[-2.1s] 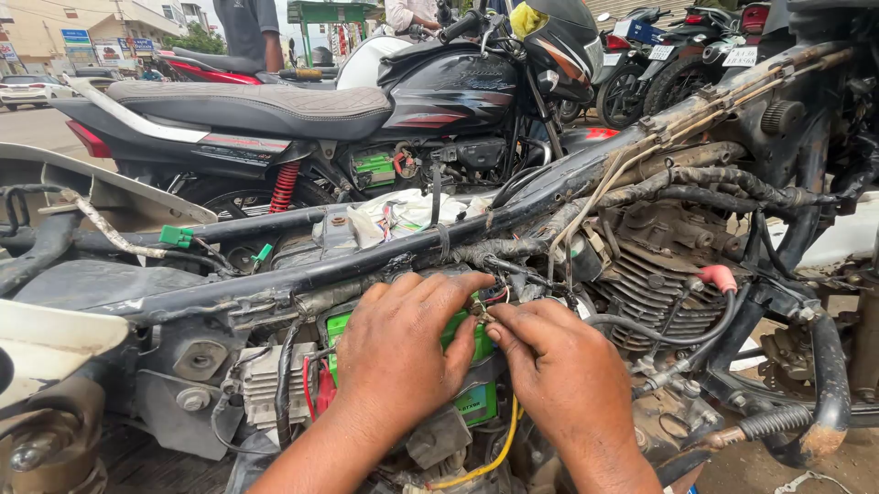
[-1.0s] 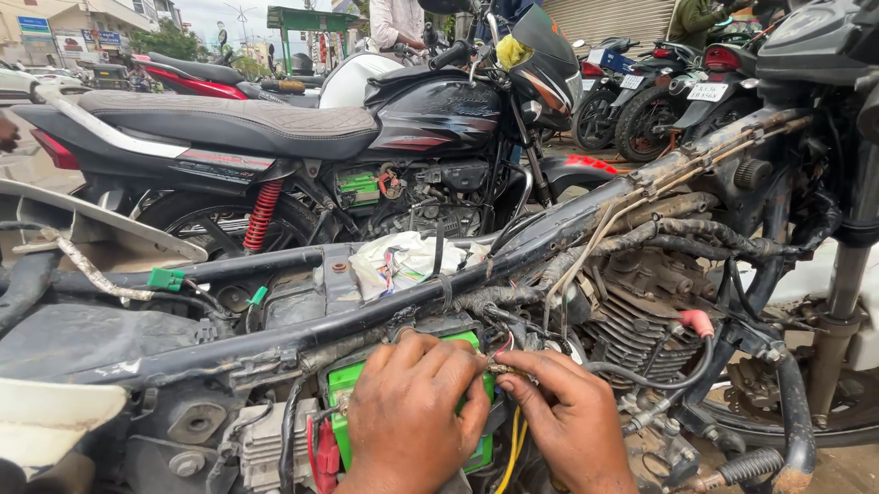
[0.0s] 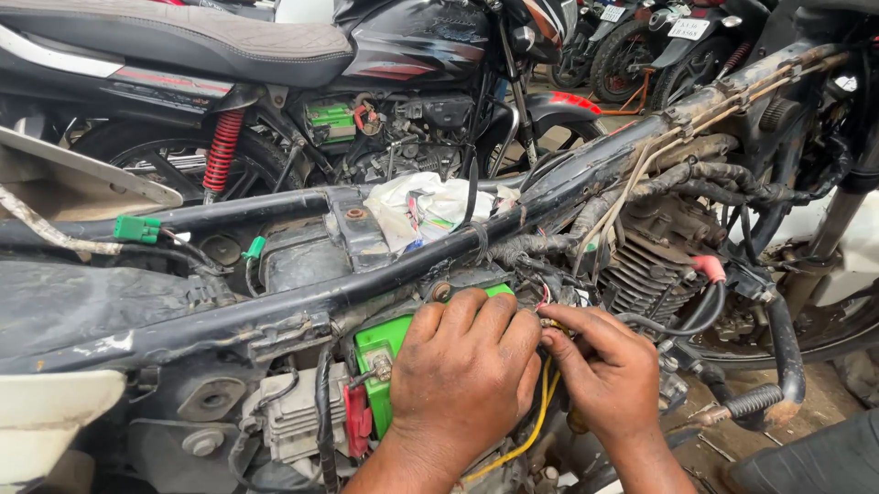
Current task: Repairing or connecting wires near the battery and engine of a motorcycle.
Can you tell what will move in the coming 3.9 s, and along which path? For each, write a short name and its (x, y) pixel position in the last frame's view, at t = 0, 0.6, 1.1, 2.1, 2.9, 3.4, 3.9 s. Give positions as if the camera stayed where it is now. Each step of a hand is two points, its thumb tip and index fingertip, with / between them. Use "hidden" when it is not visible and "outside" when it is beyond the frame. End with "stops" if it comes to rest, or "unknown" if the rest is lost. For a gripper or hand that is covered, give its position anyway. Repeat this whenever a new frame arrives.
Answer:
yellow-handled screwdriver: (578, 419) (568, 417) (564, 417) (592, 432) (711, 394) (719, 423) (630, 445)
yellow wire with metal terminal: (541, 414) (545, 415) (539, 424) (554, 408) (565, 416) (574, 421) (565, 440)
left hand: (531, 349)/(519, 330) (527, 351)/(520, 317) (525, 352)/(521, 316) (525, 320)/(519, 304) (534, 338)/(537, 317) (552, 384)/(555, 319) (549, 376)/(547, 318)
right hand: (544, 333)/(549, 306) (541, 336)/(548, 314) (538, 339)/(545, 316) (543, 312)/(543, 293) outside outside (613, 479)/(654, 393)

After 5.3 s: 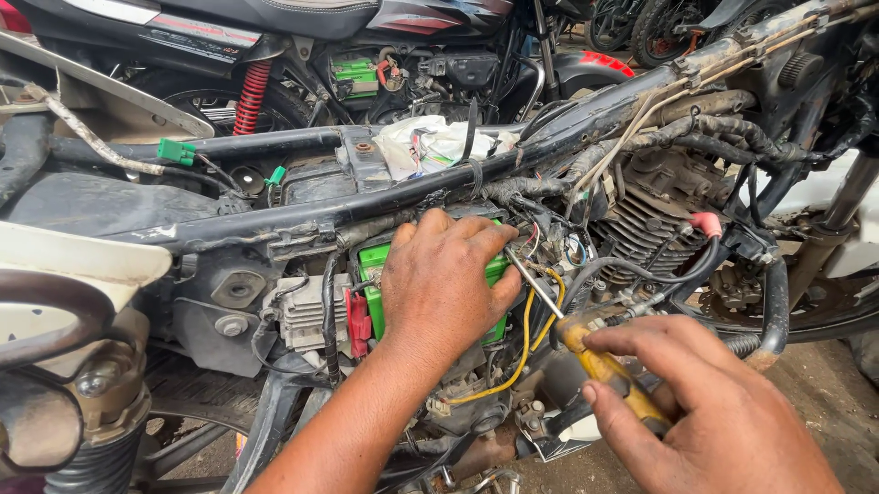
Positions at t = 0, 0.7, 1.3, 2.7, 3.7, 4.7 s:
yellow-handled screwdriver: (584, 347) (553, 359) (521, 360) (243, 112) (239, 164) (278, 173)
yellow wire with metal terminal: (526, 343) (509, 342) (494, 239) hidden hidden hidden
black cable with large green connector: (176, 152) (176, 152) (176, 152) (176, 152) (188, 172) (193, 122)
left hand: (517, 274)/(509, 235) (499, 275)/(491, 241) (475, 227)/(476, 192) (284, 171)/(259, 193) (176, 160)/(159, 156) (186, 99)/(202, 99)
right hand: (597, 398)/(604, 344) (553, 395)/(552, 326) (498, 394)/(492, 365) (258, 106)/(259, 112) (181, 186)/(255, 184) (213, 184)/(256, 205)

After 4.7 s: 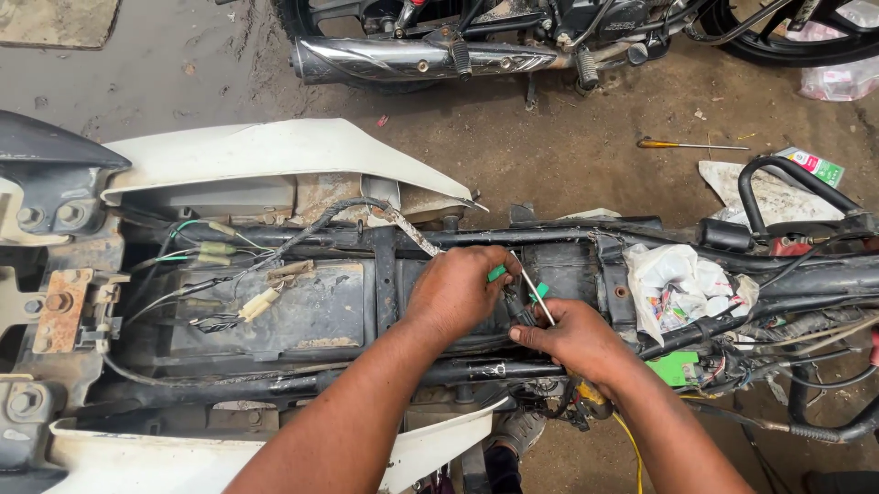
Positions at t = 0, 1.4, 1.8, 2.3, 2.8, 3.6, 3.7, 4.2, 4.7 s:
yellow-handled screwdriver: (551, 321) (552, 313) (557, 317) (560, 316) (487, 307) (312, 320) (305, 320) hidden hidden
wiring harness with white connector: (302, 236) (336, 255) (298, 231) (304, 243) (298, 262) (302, 259) (296, 257) (298, 255) (298, 276)
black cable with large green connector: (496, 273) (447, 281) stops
left hand: (508, 282)/(513, 271) (249, 316)/(238, 288) (218, 276)/(207, 263) (198, 321)/(206, 299) (210, 347)/(208, 327) (214, 347)/(191, 319) (216, 341)/(197, 311) (214, 345)/(208, 305) (234, 367)/(212, 340)
right hand: (511, 335)/(524, 329) (519, 310)/(540, 268) (527, 314)/(537, 272) (535, 313)/(543, 275) (464, 302)/(455, 280) (256, 322)/(258, 294) (255, 323)/(257, 290) (229, 398)/(217, 286) (280, 347)/(290, 320)

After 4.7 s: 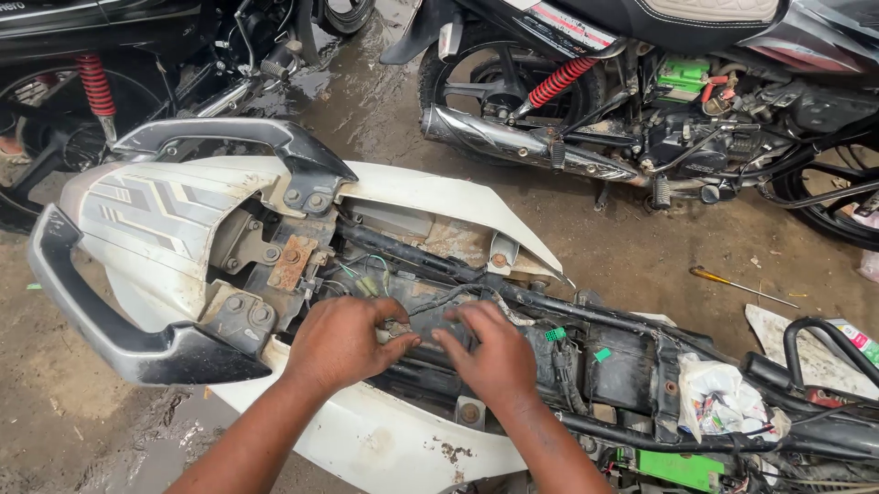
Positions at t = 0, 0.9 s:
wiring harness with white connector: (450, 295) (453, 320)
black cable with large green connector: (555, 335) (550, 372)
right hand: (432, 345)/(442, 327) (568, 354)/(580, 350)

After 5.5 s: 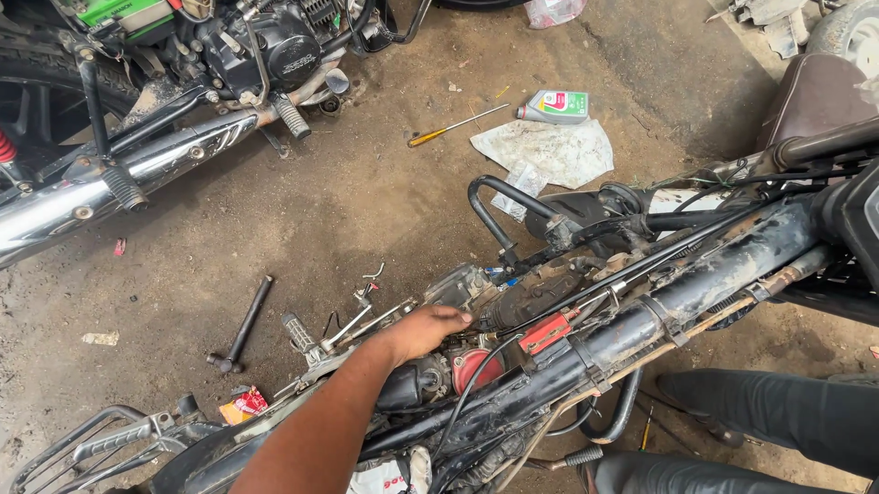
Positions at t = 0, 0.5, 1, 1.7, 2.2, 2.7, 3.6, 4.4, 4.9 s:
black control cable with metal end: (515, 333) (515, 333) (515, 333) (515, 333) (515, 333) (515, 333) (501, 358) (493, 345) (512, 334)
left hand: (475, 330)/(475, 328) (534, 358)/(533, 319) outside (444, 375)/(455, 360) (430, 374)/(453, 355) (454, 354)/(450, 349) (418, 374)/(415, 372) (455, 355)/(463, 341) (484, 357)/(462, 341)

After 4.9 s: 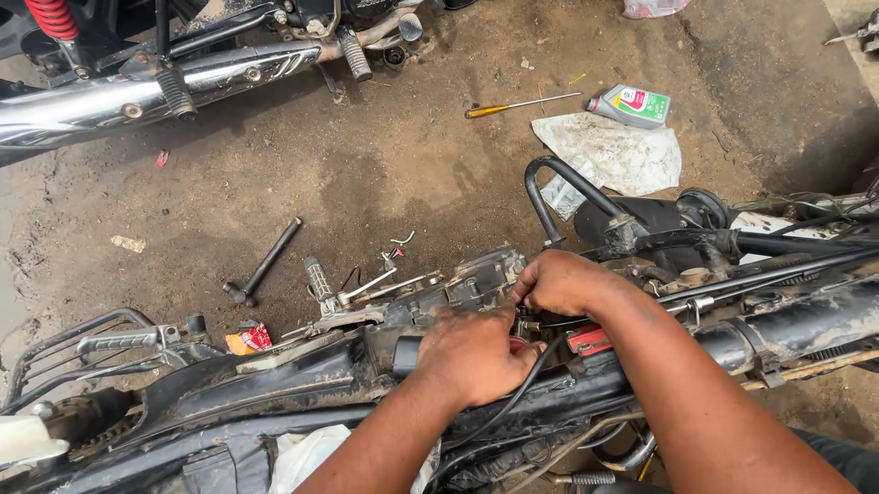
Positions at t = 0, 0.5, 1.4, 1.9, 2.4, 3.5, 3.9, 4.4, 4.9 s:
black control cable with metal end: (549, 325) (551, 319) (536, 312) (537, 317) (539, 314) (550, 311) (533, 310) (537, 327) (540, 328)
left hand: (532, 344)/(506, 321) (535, 335)/(513, 345) (533, 338)/(524, 326) (534, 339)/(524, 324) (536, 344)/(522, 329) (526, 355)/(526, 319) (516, 361)/(510, 313) (493, 388)/(498, 315) (497, 391)/(483, 333)
right hand: (521, 305)/(521, 300) (527, 302)/(526, 297) (516, 297)/(515, 290) (517, 303)/(536, 282) (521, 301)/(538, 286) (524, 302)/(530, 291) (520, 304)/(526, 297) (517, 316)/(529, 307) (516, 319)/(524, 311)

